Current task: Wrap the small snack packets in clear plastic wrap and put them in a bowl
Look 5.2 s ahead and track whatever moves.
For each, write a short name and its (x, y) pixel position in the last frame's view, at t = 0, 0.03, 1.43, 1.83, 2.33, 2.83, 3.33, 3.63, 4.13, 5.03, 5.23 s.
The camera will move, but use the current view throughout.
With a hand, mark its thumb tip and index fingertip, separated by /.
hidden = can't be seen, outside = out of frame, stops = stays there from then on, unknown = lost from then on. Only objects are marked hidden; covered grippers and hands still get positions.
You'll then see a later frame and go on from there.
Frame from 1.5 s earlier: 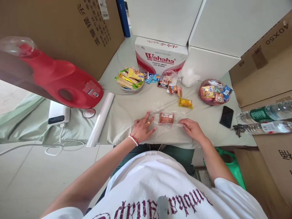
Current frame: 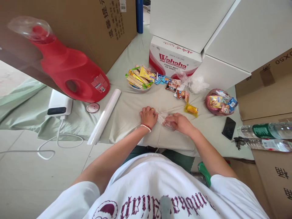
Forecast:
reddish-brown snack packet: (168, 122) (168, 121) (168, 120) (178, 115) (203, 109) (228, 101) stops
clear plastic wrap sheet: (164, 119) (164, 119) (168, 119) (179, 115) (204, 108) (228, 101) stops
clear plastic wrap sheet: (181, 77) (181, 77) (181, 77) (181, 77) (181, 77) (187, 82) (176, 95) (169, 125) (174, 126) (175, 132) (171, 132)
left hand: (157, 114)/(155, 115) (156, 113)/(155, 115) (163, 136)/(167, 133) (145, 131)/(148, 130) (146, 131)/(149, 129) (145, 131)/(148, 130) (145, 129)/(146, 130) (161, 119)/(166, 126) (159, 128)/(156, 122) (171, 131)/(167, 132) (167, 129)/(164, 129)
right hand: (171, 122)/(166, 120) (170, 124)/(165, 121) (166, 121)/(168, 119) (180, 119)/(180, 114) unknown

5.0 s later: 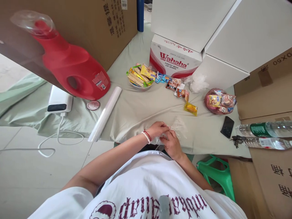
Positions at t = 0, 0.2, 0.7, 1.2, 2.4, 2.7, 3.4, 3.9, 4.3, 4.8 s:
clear plastic wrap sheet: (175, 129) (172, 130) (175, 129) (168, 123) (165, 121) (163, 124) (172, 123) (169, 120) (168, 124) (168, 124)
left hand: (171, 129)/(167, 129) (167, 127)/(164, 127) (163, 120)/(160, 123) (163, 119)/(164, 122) (150, 123)/(156, 119) (150, 125)/(155, 119) (152, 130)/(153, 127) (156, 122)/(159, 115) (154, 124)/(157, 114) (155, 124)/(156, 114)
right hand: (162, 139)/(157, 140) (165, 140)/(159, 140) (169, 145)/(162, 144) (173, 144)/(167, 138) (181, 130)/(180, 129) (194, 132)/(191, 133) (185, 109)/(186, 107) (168, 126)/(163, 123) (180, 116)/(176, 116) (178, 95)/(180, 88)

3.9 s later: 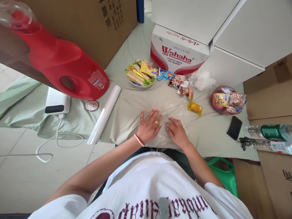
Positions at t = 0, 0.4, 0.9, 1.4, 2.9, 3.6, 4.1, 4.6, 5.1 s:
dark red snack packets: (179, 87) (179, 87) (179, 87) (173, 86) (167, 121) (169, 120) stops
left hand: (158, 123)/(161, 116) (156, 125)/(158, 114) (156, 125)/(158, 114) (156, 125)/(158, 114) (154, 123)/(156, 113) (144, 126)/(153, 119) (147, 129)/(161, 125) (156, 135)/(161, 126) (162, 122)/(160, 116)
right hand: (170, 128)/(165, 124) (183, 117)/(179, 116) (181, 93)/(183, 85) (174, 88)/(175, 82) (168, 126)/(165, 112) (179, 143)/(177, 137) (184, 135)/(179, 134) (182, 120)/(180, 120) (182, 120)/(180, 120)

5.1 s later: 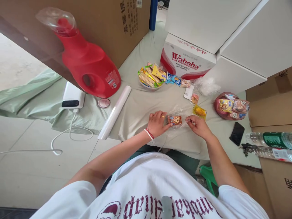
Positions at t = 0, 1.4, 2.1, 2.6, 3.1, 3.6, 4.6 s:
clear plastic wrap sheet: (176, 121) (172, 113) (168, 116) (166, 114) (169, 115) (174, 118) (166, 119)
dark red snack packets: (175, 120) (174, 117) (171, 121) (171, 121) (172, 120) (173, 121) (168, 121)
left hand: (168, 123)/(167, 116) (161, 128)/(164, 127) (157, 111)/(156, 114) (152, 106)/(151, 108) (167, 128)/(173, 123) (167, 126)/(174, 120) (162, 113)/(160, 115)
right hand: (188, 121)/(185, 121) (184, 110)/(182, 113) (172, 119)/(171, 119) (175, 121)/(173, 119) (175, 117)/(174, 119) (174, 110)/(173, 109) (170, 127)/(164, 122)

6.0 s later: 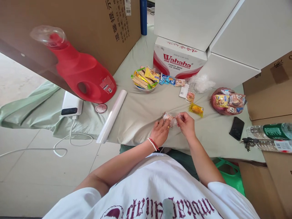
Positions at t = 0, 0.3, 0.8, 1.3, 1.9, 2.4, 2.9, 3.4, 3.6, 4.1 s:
clear plastic wrap sheet: (170, 119) (162, 117) (185, 111) hidden hidden (225, 92) stops
dark red snack packets: (170, 120) (163, 119) (185, 111) hidden hidden (225, 92) stops
clear plastic wrap sheet: hidden hidden hidden hidden hidden (185, 98) (171, 123) (169, 131) (171, 128) (171, 120)
left hand: (166, 128)/(171, 122) (160, 134)/(166, 130) (152, 130)/(155, 129) (152, 130)/(155, 128) (151, 130)/(154, 128) (155, 130)/(155, 125) (169, 121)/(166, 120) (164, 124)/(159, 124) (164, 121)/(160, 123) (158, 124)/(157, 124)
right hand: (176, 116)/(177, 118) (161, 118)/(162, 115) (188, 113)/(186, 106) unknown

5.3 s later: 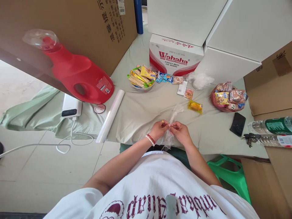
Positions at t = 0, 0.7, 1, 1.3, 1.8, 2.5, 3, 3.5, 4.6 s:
clear plastic wrap sheet: (171, 128) (165, 120) (169, 124) (171, 121) (174, 119) stops
white and dark snack packet: hidden hidden hidden hidden hidden (177, 76) (193, 105) (186, 123) (172, 124)
left hand: (173, 125)/(168, 127) (149, 119)/(149, 116) (157, 122)/(163, 121) (157, 118)/(159, 115) (158, 125)/(159, 117) (158, 125)/(160, 117) (156, 124)/(159, 117) (156, 124)/(157, 121) (146, 124)/(153, 117)
right hand: (169, 127)/(171, 128) (183, 124)/(183, 121) (174, 116)/(175, 112) (184, 114)/(183, 116) (179, 87)/(177, 88) (184, 74)/(182, 74) (197, 104)/(197, 106) (192, 117)/(187, 117) (180, 129)/(176, 125)

